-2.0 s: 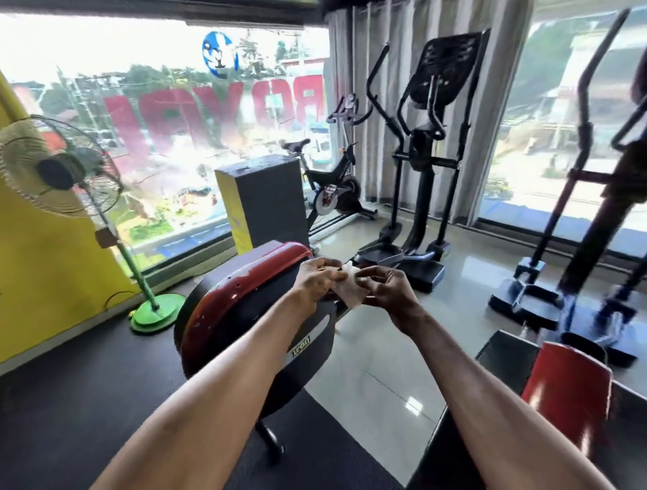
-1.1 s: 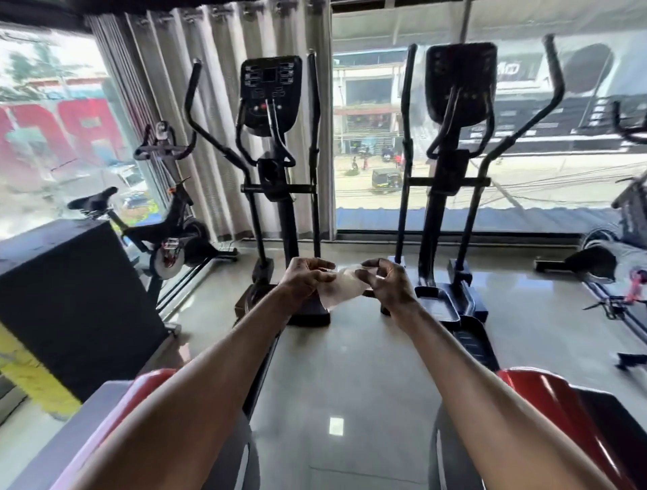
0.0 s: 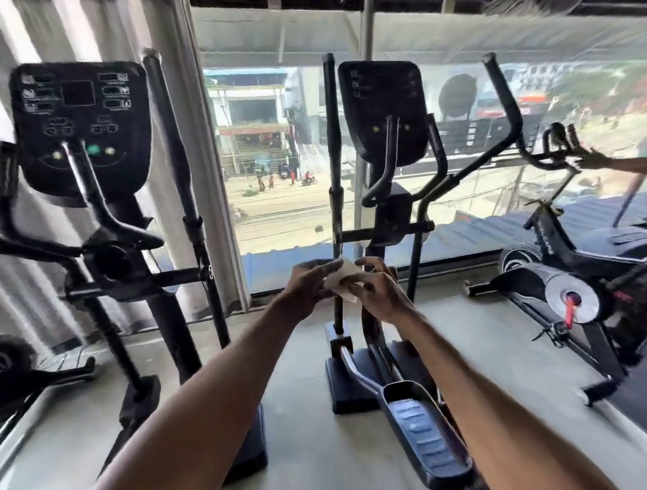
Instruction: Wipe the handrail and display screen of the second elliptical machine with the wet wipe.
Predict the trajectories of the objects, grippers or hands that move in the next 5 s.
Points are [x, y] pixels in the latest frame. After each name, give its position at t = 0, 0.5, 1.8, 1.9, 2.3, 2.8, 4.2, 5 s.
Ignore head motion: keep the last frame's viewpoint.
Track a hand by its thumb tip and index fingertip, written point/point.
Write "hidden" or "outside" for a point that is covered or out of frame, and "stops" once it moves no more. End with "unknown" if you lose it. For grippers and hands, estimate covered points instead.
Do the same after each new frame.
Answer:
white wet wipe: [343, 280] [374, 210] [393, 122] [394, 122] [396, 119] [387, 125] [391, 117] [395, 126]
left hand: [339, 273]/[341, 268] [364, 210]/[364, 204] [392, 145]/[393, 139] [391, 148]/[392, 140] [391, 145]/[390, 139] [386, 151]/[392, 143] [385, 147]/[390, 142] [391, 119]/[393, 117]
right hand: [345, 285]/[343, 282] [369, 205]/[374, 206] [392, 125]/[394, 122] [391, 128]/[395, 122] [396, 124]/[398, 119] [387, 131]/[387, 128] [389, 116]/[389, 116] [391, 130]/[395, 127]

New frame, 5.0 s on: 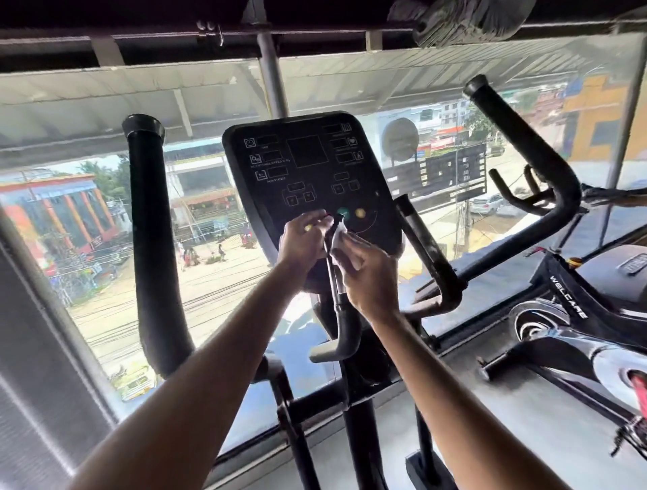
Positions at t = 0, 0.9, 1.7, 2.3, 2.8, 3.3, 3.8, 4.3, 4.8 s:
white wet wipe: [339, 236] [338, 248] [350, 285] [327, 288] [310, 228] [337, 270] [359, 287] [355, 313] [332, 319]
left hand: [326, 220]/[331, 215] [317, 234]/[326, 221] [326, 298]/[336, 285] [336, 336]/[348, 327] [338, 332]/[350, 326] [335, 330]/[351, 326] [334, 316]/[346, 317] [343, 271]/[346, 276] [338, 274]/[341, 276]
right hand: [332, 248]/[338, 236] [330, 278]/[328, 270] [355, 301]/[356, 290] [330, 297]/[328, 285] [320, 269]/[328, 268] [345, 282]/[342, 271] [359, 299]/[357, 290] [351, 332]/[356, 314] [345, 350]/[348, 321]

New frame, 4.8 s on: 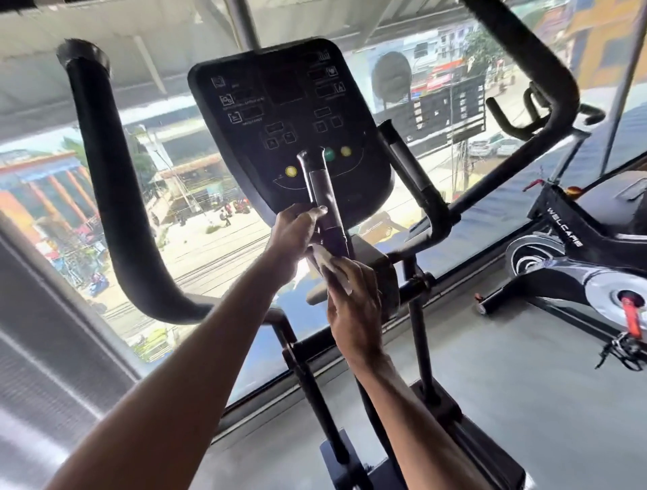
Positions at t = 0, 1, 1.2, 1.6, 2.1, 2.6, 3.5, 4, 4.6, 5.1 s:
white wet wipe: [319, 257] [338, 269] [333, 286] [358, 272] [351, 274] [347, 307] [328, 286] [329, 285] [353, 266] [332, 302]
left hand: [322, 211]/[326, 213] [334, 219]/[334, 223] [333, 220]/[333, 225] [334, 220]/[332, 225] [333, 225]/[329, 230] [346, 259]/[337, 256] [342, 263]/[350, 273] [341, 264]/[349, 277] [326, 250]/[334, 257] [327, 252]/[339, 264]
right hand: [335, 285]/[335, 256] [341, 293]/[339, 271] [346, 302]/[341, 284] [353, 291]/[356, 280] [351, 289]/[351, 280] [341, 297]/[341, 286] [330, 302]/[331, 292] [330, 298]/[330, 287] [354, 286]/[356, 274] [319, 309]/[323, 302]

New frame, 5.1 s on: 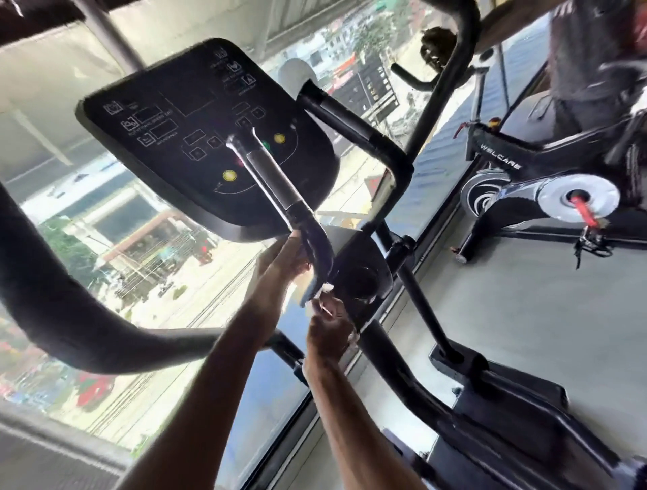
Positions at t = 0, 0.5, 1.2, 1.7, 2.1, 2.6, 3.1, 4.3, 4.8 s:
white wet wipe: [325, 293] [336, 275] [299, 261] [289, 294] [286, 286] [286, 294] [286, 300] hidden hidden
left hand: [298, 233]/[315, 242] [297, 239]/[317, 251] [303, 302]/[311, 287] [295, 325]/[294, 296] [302, 322]/[299, 300] [294, 322]/[297, 313] [289, 317]/[298, 307] stops
right hand: [313, 306]/[315, 297] [326, 288]/[330, 284] [308, 271]/[309, 253] [305, 305]/[301, 296] [302, 299]/[306, 302] [308, 328]/[309, 328] [301, 310]/[307, 312] [296, 278]/[306, 286] [280, 312]/[289, 308]

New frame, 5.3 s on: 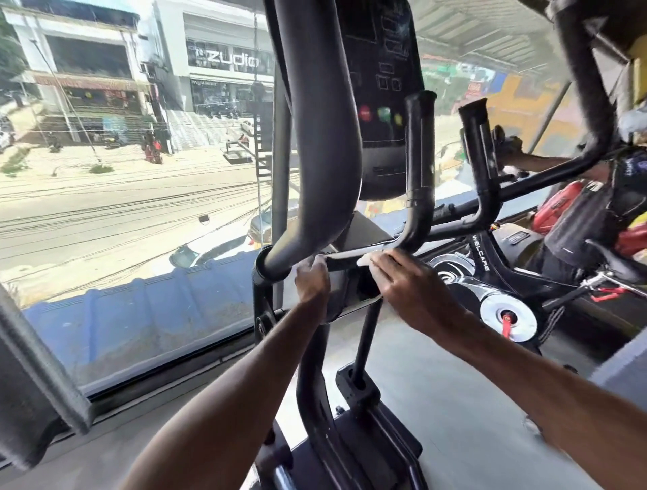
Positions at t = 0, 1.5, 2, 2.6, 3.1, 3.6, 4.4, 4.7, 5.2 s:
white wet wipe: [366, 260] [378, 274] [383, 272] [388, 270] [407, 255] [363, 260] [360, 254] [384, 249] [363, 253]
left hand: [323, 259]/[334, 257] [417, 201]/[412, 211] unknown
right hand: [396, 265]/[381, 258] [379, 277]/[384, 265] unknown

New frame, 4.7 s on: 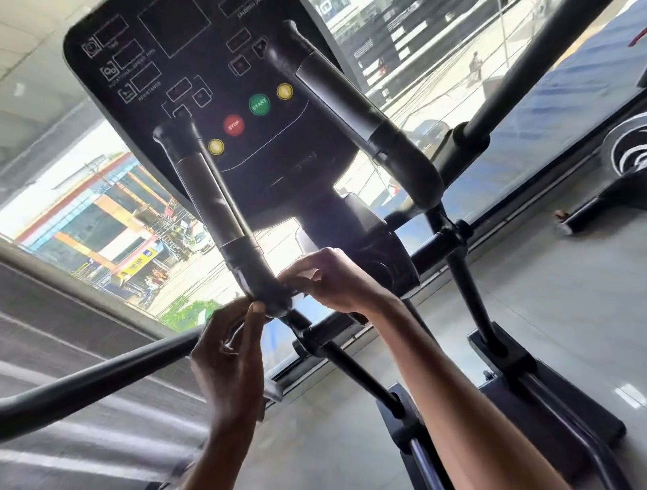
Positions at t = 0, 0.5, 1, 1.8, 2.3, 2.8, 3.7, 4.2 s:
white wet wipe: [298, 286] [304, 282] [284, 249] [219, 253] [242, 262] [182, 185] [166, 118] [137, 146]
left hand: [262, 303]/[261, 302] [259, 307]/[262, 301] [254, 303]/[258, 299] [194, 283]/[254, 293] [196, 270]/[243, 276] [204, 235]/[224, 233] [180, 208]/[212, 210] [198, 221]/[228, 212]
right hand: [289, 283]/[280, 282] [301, 288]/[285, 285] [286, 272]/[283, 262] [239, 271]/[229, 255] [266, 274]/[259, 264] [200, 205]/[190, 190] [184, 125]/[171, 113] [134, 121]/[126, 129]

